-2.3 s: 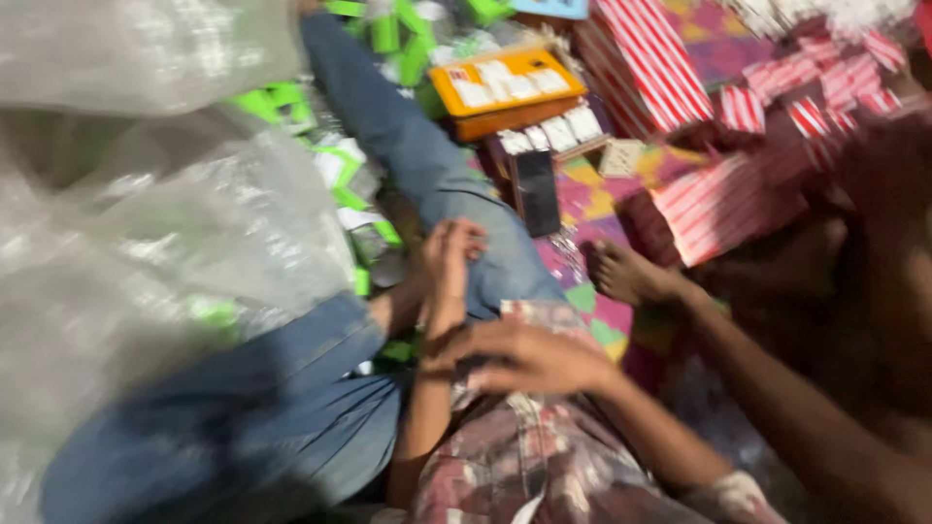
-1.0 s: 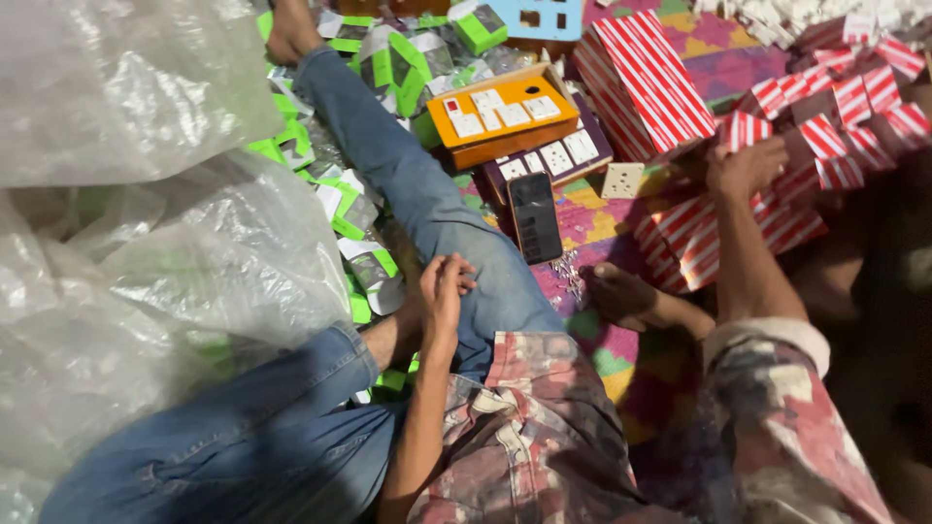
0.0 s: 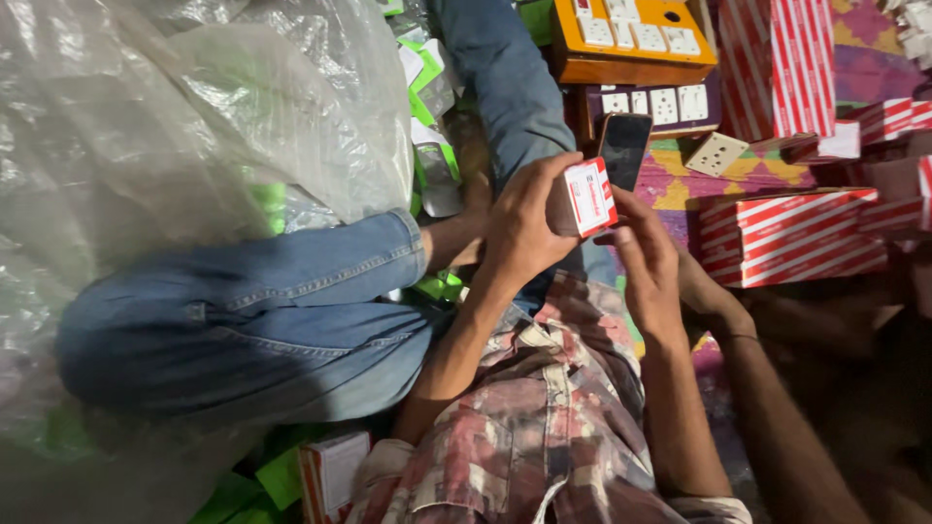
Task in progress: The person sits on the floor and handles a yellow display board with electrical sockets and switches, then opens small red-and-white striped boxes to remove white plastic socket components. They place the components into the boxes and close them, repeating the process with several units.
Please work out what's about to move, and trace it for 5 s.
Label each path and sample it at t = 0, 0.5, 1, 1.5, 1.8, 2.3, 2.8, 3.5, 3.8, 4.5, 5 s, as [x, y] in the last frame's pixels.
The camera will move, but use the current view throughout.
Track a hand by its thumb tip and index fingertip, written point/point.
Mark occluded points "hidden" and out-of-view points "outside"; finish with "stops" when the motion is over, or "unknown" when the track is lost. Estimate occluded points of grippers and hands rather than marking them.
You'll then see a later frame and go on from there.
small red-and-white striped box: [588, 198] [606, 231] [610, 208] [634, 208] [667, 208] [648, 216] [658, 221] [720, 239] [712, 240] [698, 251] [699, 252]
left hand: [596, 226]/[573, 160] [595, 248]/[599, 180] [591, 200]/[582, 178] [600, 207]/[578, 167] [603, 212]/[581, 172] [596, 206]/[581, 180] [584, 197]/[577, 174] [614, 234]/[614, 200] [607, 233]/[614, 200] [596, 232]/[613, 197] [605, 206]/[601, 200]
right hand: [618, 231]/[612, 192] [613, 258]/[626, 182] [625, 230]/[619, 191] [617, 239]/[614, 196] [612, 240]/[614, 193] [647, 237]/[642, 205] [684, 228]/[682, 196] [688, 221]/[676, 200] [685, 219]/[674, 194] [681, 211]/[675, 190] [628, 230]/[663, 187]

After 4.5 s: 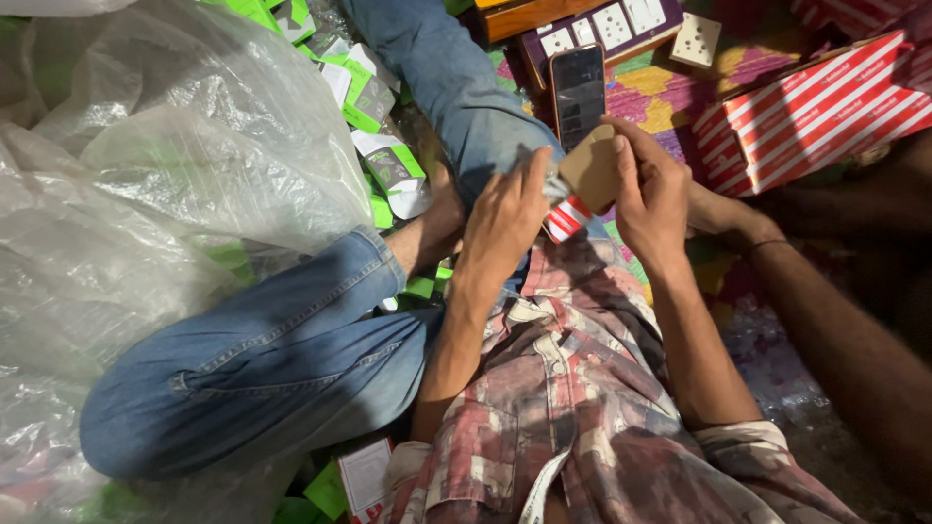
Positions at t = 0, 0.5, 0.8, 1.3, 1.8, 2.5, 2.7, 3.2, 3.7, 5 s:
small red-and-white striped box: [571, 201] [545, 213] [550, 215] [545, 203] [542, 201] [538, 203] [534, 202] [555, 195] [540, 194] [541, 171]
white plastic socket: hidden [537, 198] [546, 200] [532, 201] [533, 195] [528, 198] [522, 198] [528, 200] [534, 203] [597, 202]
small clear screw packet: [553, 183] [551, 173] [620, 172] [624, 170] hidden hidden hidden hidden hidden hidden
left hand: [544, 190]/[547, 150] [540, 163]/[535, 158] [551, 170]/[542, 168] [532, 163]/[535, 175] [527, 156]/[528, 177] [525, 158]/[525, 180] [517, 158]/[521, 176] [534, 172]/[528, 175] [510, 167]/[516, 168] [533, 174]/[523, 172]
right hand: [617, 141]/[608, 120] [567, 180]/[587, 124] [586, 156]/[591, 143] [619, 202]/[609, 186] [599, 216]/[594, 200] [596, 191]/[596, 178] [620, 178]/[617, 166] [544, 252]/[547, 215] [548, 231]/[561, 210] [585, 224]/[622, 228]

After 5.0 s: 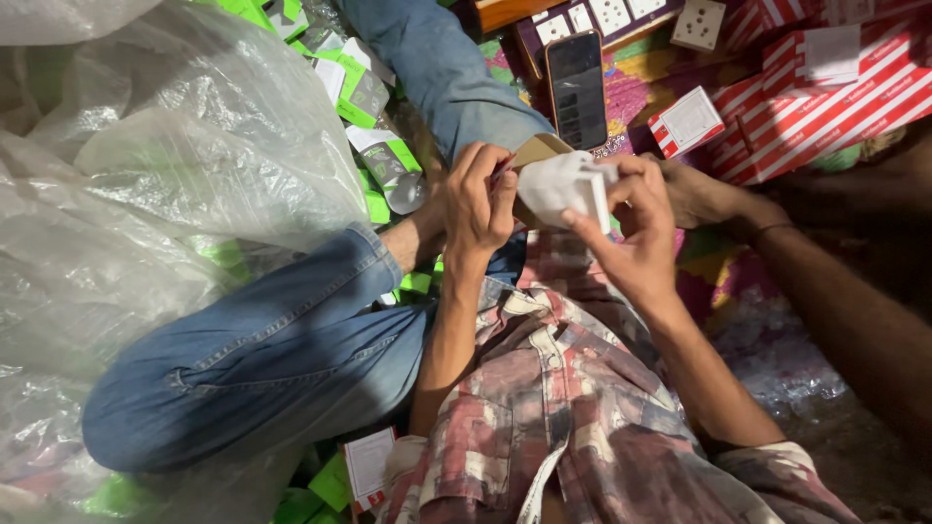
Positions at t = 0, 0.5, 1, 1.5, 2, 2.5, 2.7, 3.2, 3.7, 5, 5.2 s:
small red-and-white striped box: [524, 163] [526, 188] [520, 213] [533, 198] [526, 193] [521, 206] [509, 212] [526, 192] [547, 163] hidden hidden
small red-and-white striped box: [686, 122] [686, 122] [686, 122] [686, 122] [686, 122] [686, 122] [686, 122] [686, 122] [686, 122] [683, 121] [658, 121]
white plastic socket: [580, 192] [621, 177] [580, 175] [644, 152] [651, 147] [692, 29] stops
thin white wrapper sleeve: [550, 186] [605, 182] [562, 177] [487, 200] [544, 195] [556, 200] [558, 207] [533, 157] hidden hidden hidden
left hand: [515, 167]/[507, 165] [544, 174]/[537, 141] [521, 161]/[523, 152] [479, 168]/[481, 153] [506, 166]/[505, 157] [532, 181]/[540, 168] [552, 197]/[552, 155] [526, 217]/[513, 128] [530, 203]/[517, 134] [460, 137]/[478, 138] [523, 162]/[521, 141]
right hand: [571, 215]/[609, 217] [648, 167]/[649, 173] [621, 169]/[613, 176] [689, 145]/[666, 146] [686, 132]/[669, 125] [626, 138]/[627, 101] [559, 189]/[560, 144] [551, 191]/[550, 167] [507, 188]/[510, 189] [652, 140]/[716, 82] [636, 152]/[714, 85]

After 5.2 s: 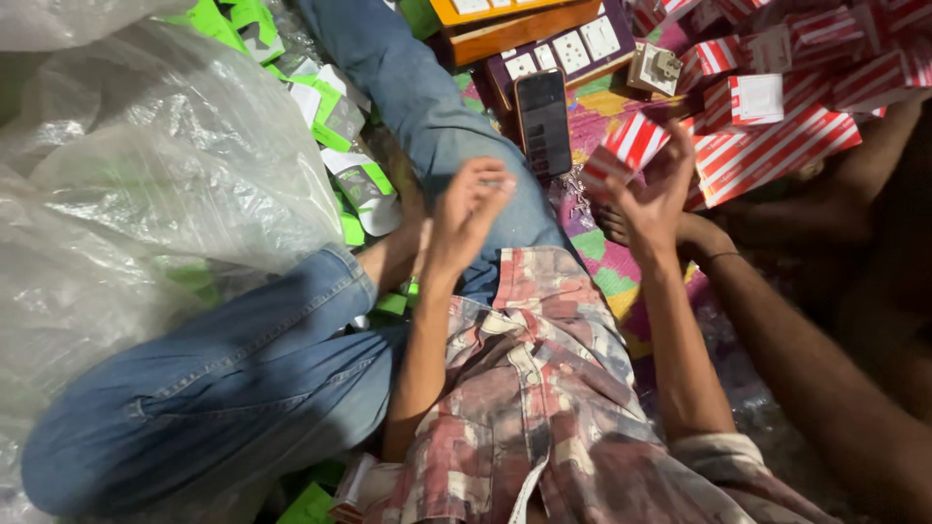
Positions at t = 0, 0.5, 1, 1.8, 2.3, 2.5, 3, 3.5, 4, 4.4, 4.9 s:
small red-and-white striped box: [626, 151] [508, 194] [489, 210] [489, 203] [497, 206] [497, 213] [543, 218] [540, 219] [508, 224] [489, 226] [471, 218]
white plastic socket: hidden hidden hidden hidden hidden hidden hidden hidden [503, 215] [489, 209] [473, 210]
left hand: [503, 187]/[501, 166] [540, 231]/[465, 128] [525, 238]/[494, 184] [522, 218]/[484, 169] [541, 234]/[493, 181] [537, 242]/[496, 182] [539, 242]/[523, 184] [517, 200]/[511, 186] [461, 188]/[485, 206] [455, 184]/[470, 196] [420, 188]/[436, 181]
right hand: [608, 179]/[675, 121] [561, 188]/[515, 183] [534, 229]/[523, 181] [528, 238]/[521, 179] [536, 245]/[526, 178] [557, 226]/[548, 180] [633, 152]/[622, 138] [622, 146]/[611, 133] [557, 161]/[550, 152] [503, 259]/[498, 225] [508, 243]/[523, 249]

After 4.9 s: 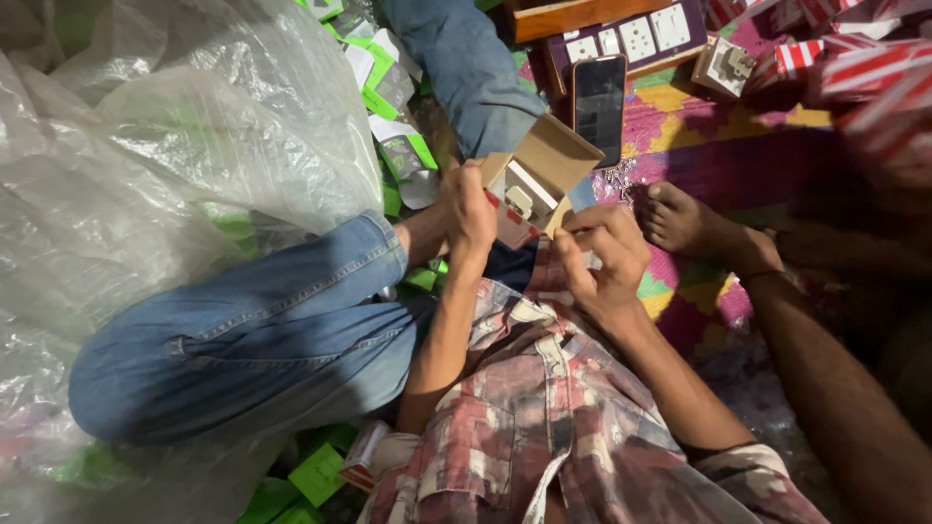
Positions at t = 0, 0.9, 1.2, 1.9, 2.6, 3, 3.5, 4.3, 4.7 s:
small red-and-white striped box: [523, 199] [541, 206] [526, 216] [543, 238] [543, 238] [543, 238] [543, 238] [545, 219] [550, 213]
white plastic socket: [524, 192] [579, 197] [643, 178] [626, 188] [682, 174] [719, 100] hidden hidden hidden
thin white wrapper sleeve: hidden [558, 204] [608, 184] [592, 197] [525, 165] [529, 162] [535, 163] [679, 181] [555, 239]
left hand: [471, 163]/[487, 158] [513, 170]/[517, 178] [506, 162]/[506, 186] [579, 199]/[579, 164] [512, 152]/[518, 180] [520, 151]/[534, 158] [528, 155]/[534, 162] [571, 210]/[548, 157] [562, 187]/[530, 178]
right hand: [559, 229]/[573, 238] [601, 196]/[613, 190] [676, 180]/[670, 178] [666, 182]/[657, 173] [723, 174]/[698, 165] [744, 114]/[725, 100] [664, 136]/[652, 126] [698, 194]/[678, 190] [568, 241]/[573, 226]

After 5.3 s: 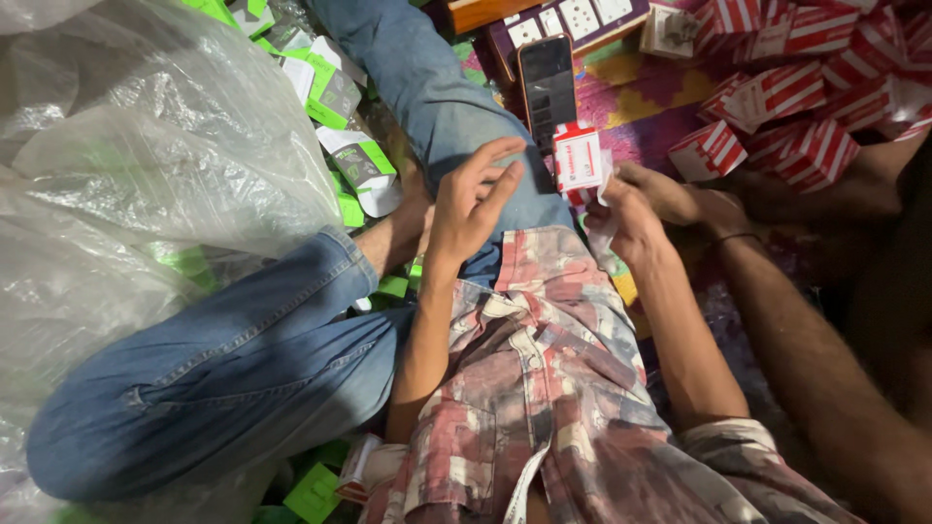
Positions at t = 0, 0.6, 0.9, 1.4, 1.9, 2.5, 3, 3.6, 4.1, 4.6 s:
small red-and-white striped box: [578, 160] [479, 146] [487, 151] [492, 152] [583, 142] hidden hidden hidden hidden hidden
thin white wrapper sleeve: [601, 226] [544, 234] [782, 117] [556, 126] hidden hidden hidden hidden hidden hidden
small clear screw packet: hidden hidden hidden hidden hidden hidden [592, 128] [590, 131] [601, 119] [371, 359]
left hand: [517, 169]/[516, 142] [483, 153]/[459, 125] [484, 158]/[475, 134] [505, 171]/[466, 138] [519, 177]/[471, 130] [475, 152]/[452, 133] [480, 153]/[464, 144] stops
right hand: [597, 185]/[590, 179] [541, 188]/[527, 175] [815, 104]/[862, 68] [558, 166]/[521, 150] [593, 143]/[591, 142] [504, 267]/[491, 262] [603, 120]/[603, 102] [596, 129]/[602, 120] [613, 116]/[614, 114] [497, 343]/[469, 337]

